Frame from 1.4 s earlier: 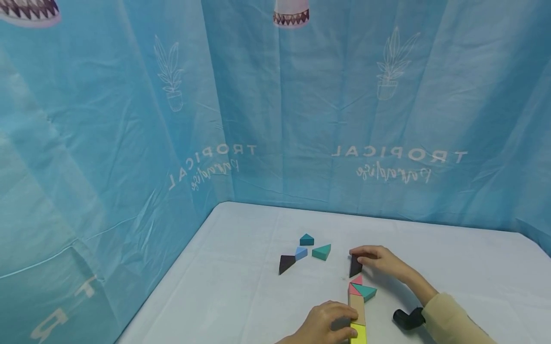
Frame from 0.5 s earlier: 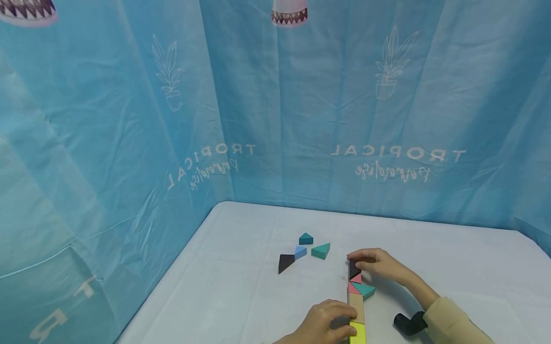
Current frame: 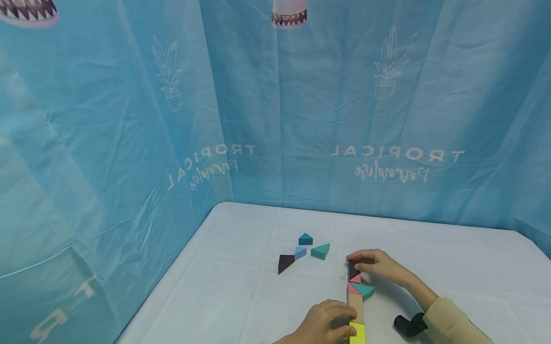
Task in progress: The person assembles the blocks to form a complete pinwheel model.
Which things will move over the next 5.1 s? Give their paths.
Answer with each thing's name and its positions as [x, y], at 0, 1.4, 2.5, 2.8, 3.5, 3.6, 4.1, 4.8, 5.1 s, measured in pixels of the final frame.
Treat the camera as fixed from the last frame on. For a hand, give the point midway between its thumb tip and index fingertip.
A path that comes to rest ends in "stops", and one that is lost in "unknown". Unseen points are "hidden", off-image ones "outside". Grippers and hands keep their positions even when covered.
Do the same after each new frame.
small dark teal triangular block: [306, 239] [306, 239] [306, 239] [306, 239] [307, 240] [307, 239] [305, 235] [334, 248] [335, 262]
left hand: [350, 320] [350, 319] [339, 271] [307, 229] [301, 231] [302, 233] [301, 232] [331, 245] [333, 260]
right hand: [344, 260] [348, 305] [349, 311] stops

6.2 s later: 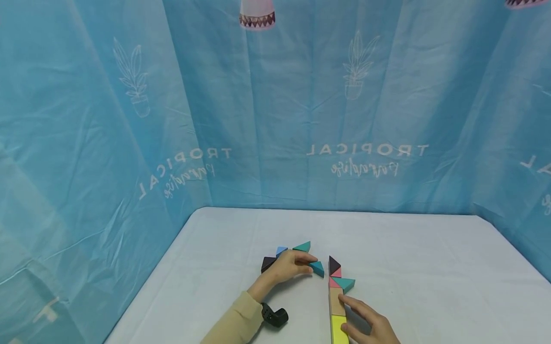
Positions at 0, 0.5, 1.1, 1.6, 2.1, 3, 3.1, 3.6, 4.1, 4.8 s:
left hand: [309, 264] [311, 263] [316, 264] [316, 263] [314, 258] [267, 240] [267, 244] [272, 255] [268, 259] [266, 259]

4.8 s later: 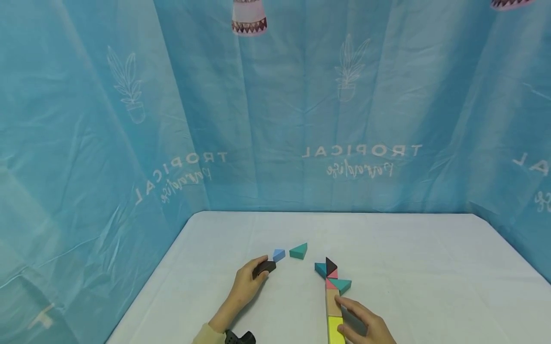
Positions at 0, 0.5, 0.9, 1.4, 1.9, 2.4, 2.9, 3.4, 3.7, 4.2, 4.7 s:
dark brown triangular block: [264, 268] [264, 268] [275, 253] [299, 257] [305, 267] [306, 270] [309, 271] [312, 272] stops
left hand: [263, 262] [263, 261] [272, 249] [297, 252] [303, 261] [303, 263] [306, 265] [309, 266] [310, 266] stops

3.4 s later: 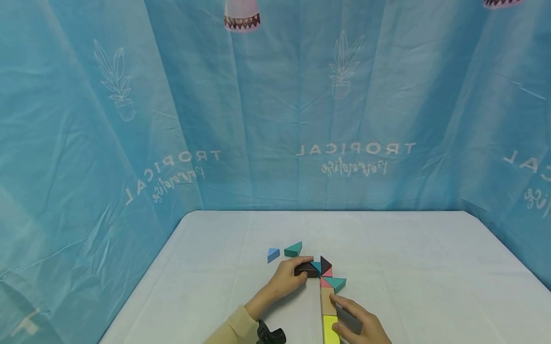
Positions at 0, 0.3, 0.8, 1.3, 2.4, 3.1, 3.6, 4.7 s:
small light blue triangular block: [273, 254] [273, 254] [273, 254] [273, 254] [273, 254] [273, 254] [277, 250] [310, 272]
left hand: [304, 264] [305, 264] [306, 265] [308, 265] [266, 245] [266, 252] [270, 248] [303, 271]

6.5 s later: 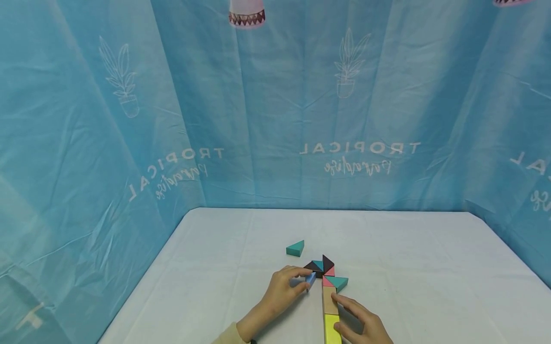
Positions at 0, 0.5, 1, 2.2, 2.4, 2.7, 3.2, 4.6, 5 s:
green triangular block: [295, 248] [295, 248] [295, 248] [295, 248] [295, 247] [295, 248] [293, 248] [286, 247] [306, 258]
left hand: [305, 277] [308, 276] [309, 275] [296, 241] [295, 243] [291, 241] [289, 241] [281, 248] [300, 260]

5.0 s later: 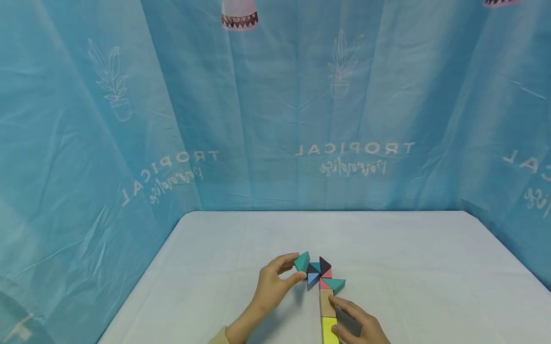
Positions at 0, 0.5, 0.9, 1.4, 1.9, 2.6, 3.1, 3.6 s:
green triangular block: [302, 261] [309, 277] [311, 288] [312, 302] [312, 302] [313, 295] [315, 289] [315, 287]
left hand: [296, 262] [305, 277] [308, 289] [310, 303] [307, 300] [302, 287] [305, 282] [306, 280]

